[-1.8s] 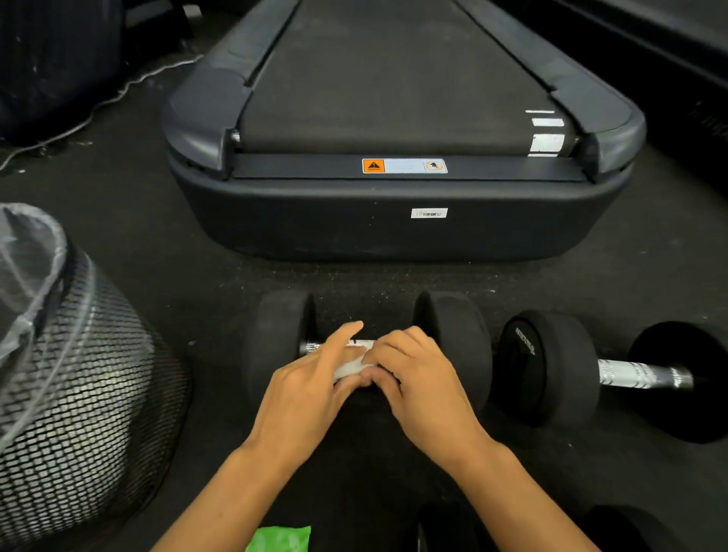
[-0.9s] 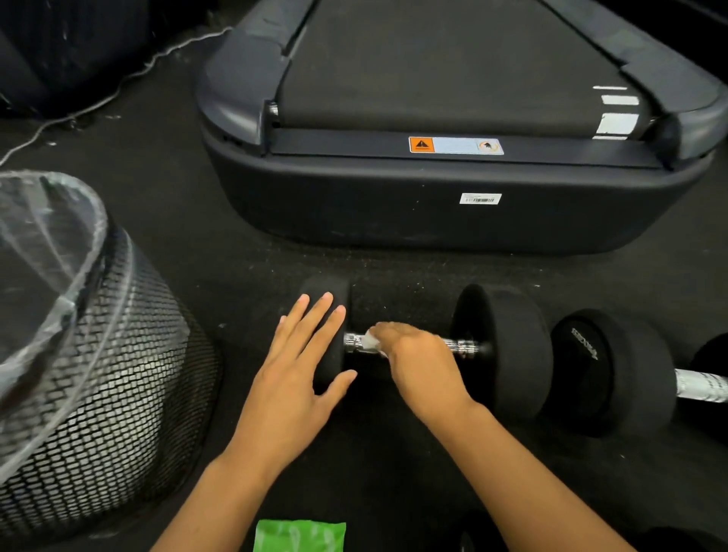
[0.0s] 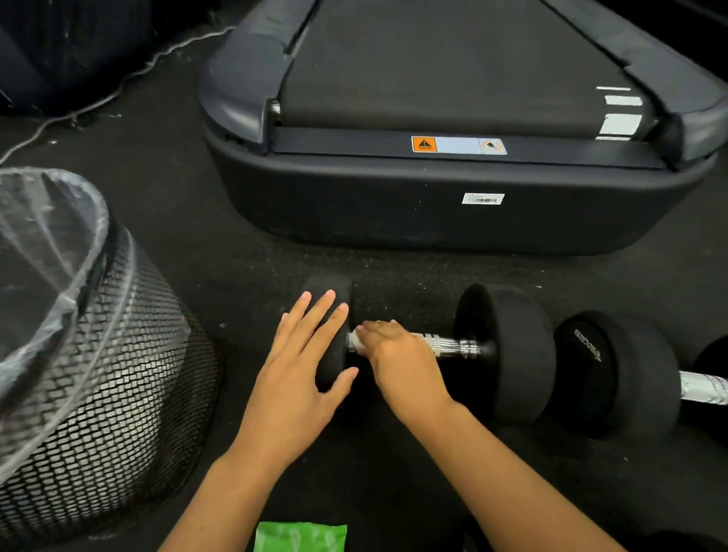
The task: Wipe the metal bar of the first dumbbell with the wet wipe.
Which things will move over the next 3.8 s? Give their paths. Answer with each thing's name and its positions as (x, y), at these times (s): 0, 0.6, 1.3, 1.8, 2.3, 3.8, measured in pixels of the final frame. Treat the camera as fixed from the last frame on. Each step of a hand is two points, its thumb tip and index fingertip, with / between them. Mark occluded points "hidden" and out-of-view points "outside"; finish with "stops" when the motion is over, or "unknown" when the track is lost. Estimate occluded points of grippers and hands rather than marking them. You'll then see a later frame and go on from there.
white wet wipe: (358, 340) (360, 344) (358, 338) (368, 340) (388, 343) (361, 347)
left hand: (356, 372)/(345, 302) (362, 376)/(365, 302) stops
right hand: (374, 350)/(360, 331) (374, 359)/(359, 336) (370, 345)/(355, 322) (375, 348)/(361, 321) (400, 341)/(382, 325) (383, 370)/(365, 339)

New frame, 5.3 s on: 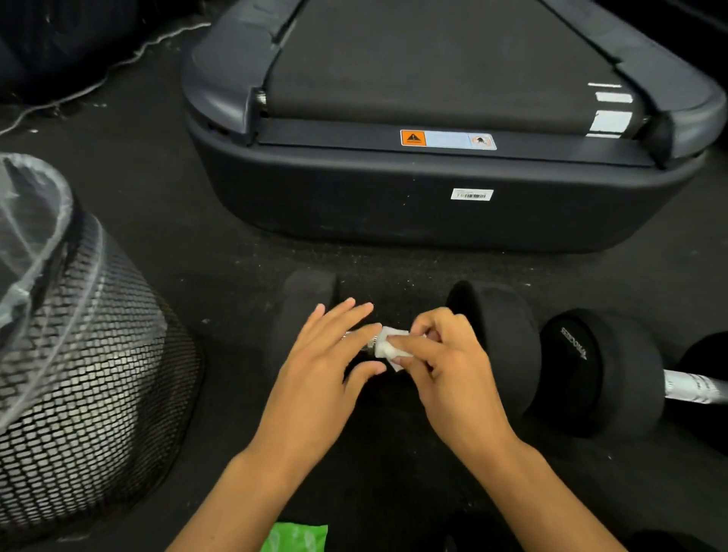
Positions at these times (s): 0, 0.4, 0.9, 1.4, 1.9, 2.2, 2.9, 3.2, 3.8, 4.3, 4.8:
white wet wipe: (390, 346) (411, 342) (415, 342) (423, 341) (438, 335) (449, 341) (453, 345) (452, 340) (433, 344) (449, 341) (450, 339)
left hand: (381, 367)/(384, 320) (392, 368)/(401, 357) (410, 352)/(411, 330) (403, 356)/(424, 330) (442, 323)/(437, 328) (448, 334)/(456, 329) (437, 357)/(452, 339) (447, 336)/(452, 333) (418, 358)/(429, 335) (447, 331)/(452, 322) (445, 324)/(447, 322)
right hand: (403, 358)/(390, 345) (479, 310)/(481, 270) (479, 307)/(472, 282) (480, 303)/(475, 280) (474, 312)/(478, 281) stops

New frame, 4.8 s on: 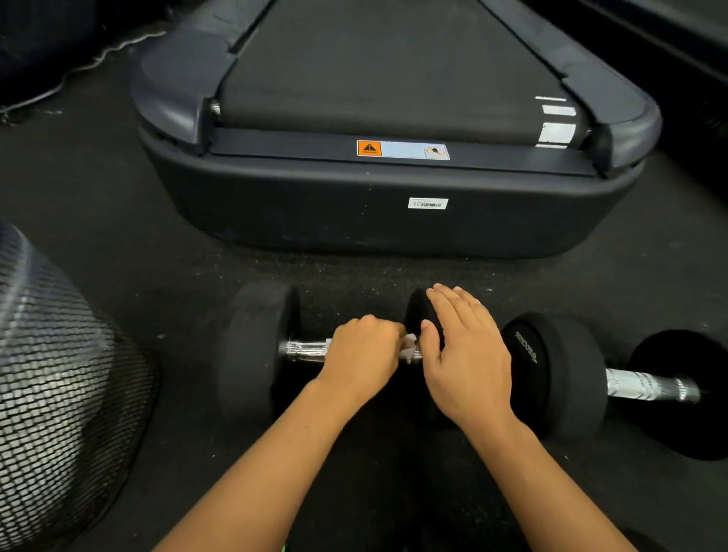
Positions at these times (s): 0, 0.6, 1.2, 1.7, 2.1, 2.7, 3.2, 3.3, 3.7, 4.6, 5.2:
white wet wipe: (408, 347) (396, 351) (401, 351) (408, 349) (392, 348) (372, 346) (352, 342) (345, 347) (328, 349) (298, 356) (338, 355)
left hand: (403, 332)/(406, 330) (397, 357)/(398, 344) (400, 348)/(406, 339) (392, 367)/(403, 343) (390, 360)/(391, 342) (376, 357)/(374, 333) (321, 383)/(303, 309) (294, 380)/(283, 305) stops
right hand: (428, 319)/(433, 290) (428, 322)/(433, 291) (428, 321)/(432, 291) (426, 319)/(432, 290) (428, 319)/(432, 290) (405, 337)/(403, 302) (364, 352)/(359, 341) (360, 358)/(348, 331) (340, 370)/(331, 335) (312, 359)/(298, 336) (349, 366)/(332, 328)

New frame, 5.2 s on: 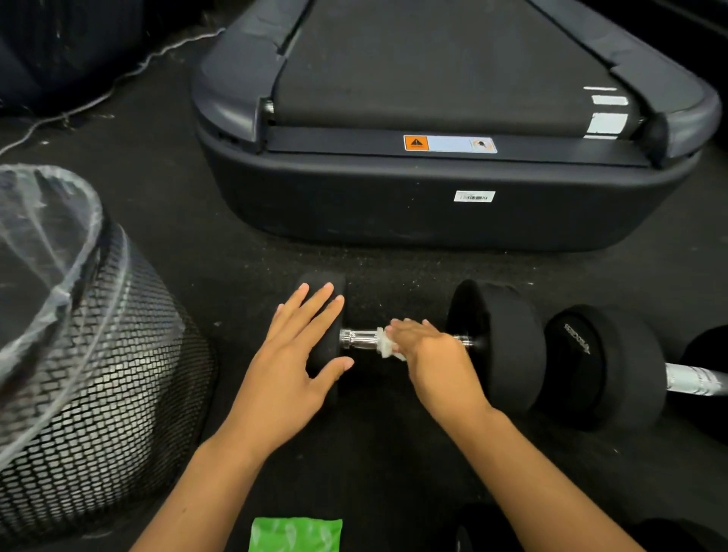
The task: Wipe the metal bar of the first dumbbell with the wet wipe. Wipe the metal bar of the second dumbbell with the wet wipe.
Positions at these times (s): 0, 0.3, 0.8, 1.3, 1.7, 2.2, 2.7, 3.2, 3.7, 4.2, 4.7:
white wet wipe: (387, 343) (396, 343) (389, 383) (576, 541) outside outside outside outside outside outside outside
left hand: (351, 359)/(342, 291) (352, 360)/(341, 291) (354, 356)/(344, 292) outside/(551, 519) outside/(540, 538) outside/(534, 535) outside/(533, 537) outside/(533, 535) outside/(540, 532) outside/(534, 530) outside/(531, 524)
right hand: (398, 353)/(380, 317) (407, 344)/(390, 312) (405, 418)/(388, 377) outside/(567, 510) outside outside outside outside outside outside outside

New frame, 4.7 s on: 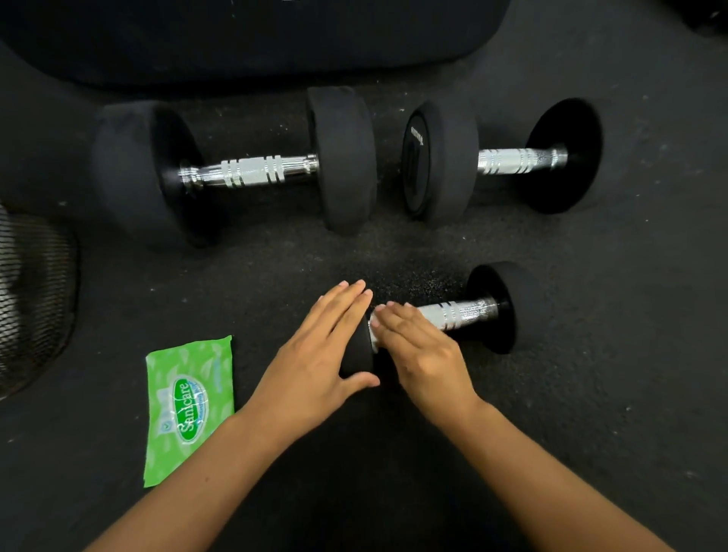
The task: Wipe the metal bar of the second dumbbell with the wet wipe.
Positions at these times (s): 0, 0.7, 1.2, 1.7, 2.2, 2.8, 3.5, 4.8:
white wet wipe: (374, 331) (387, 328) (379, 331) (382, 323) (385, 322) (390, 333) (379, 331) (387, 322)
right hand: (383, 336)/(374, 317) (399, 337)/(389, 316) (388, 339)/(376, 323) (378, 309)/(378, 316) (376, 308)/(384, 322) (391, 330)/(385, 322) (391, 335)/(380, 314) (376, 310)/(386, 323)

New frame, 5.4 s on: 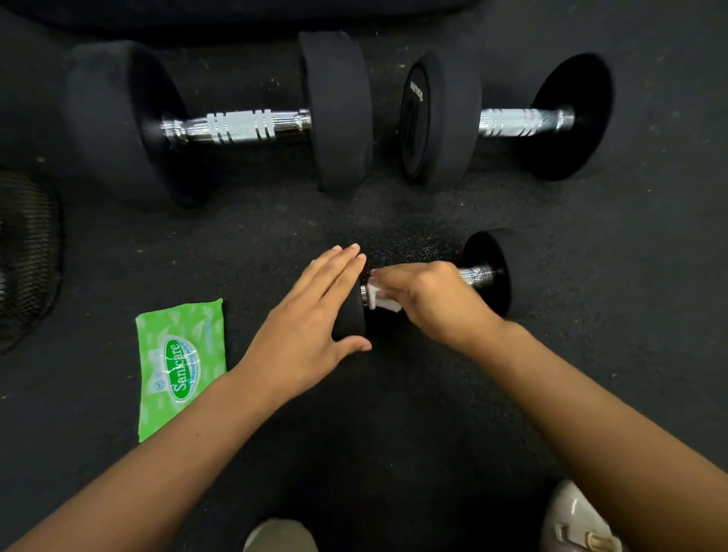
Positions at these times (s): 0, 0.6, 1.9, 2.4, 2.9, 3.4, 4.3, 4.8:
white wet wipe: (381, 297) (381, 297) (410, 268) (431, 279) (445, 280) (427, 275) (452, 276) (444, 279)
left hand: (370, 341)/(362, 249) (372, 340)/(362, 249) (390, 319)/(402, 282) (393, 330)/(410, 293) (441, 270)/(442, 272) (411, 303)/(419, 287) (431, 307)/(443, 281) (433, 277)/(437, 268)
right hand: (379, 295)/(373, 285) (393, 291)/(379, 276) (487, 255)/(492, 227) (492, 258)/(500, 227) (496, 250)/(497, 226) stops

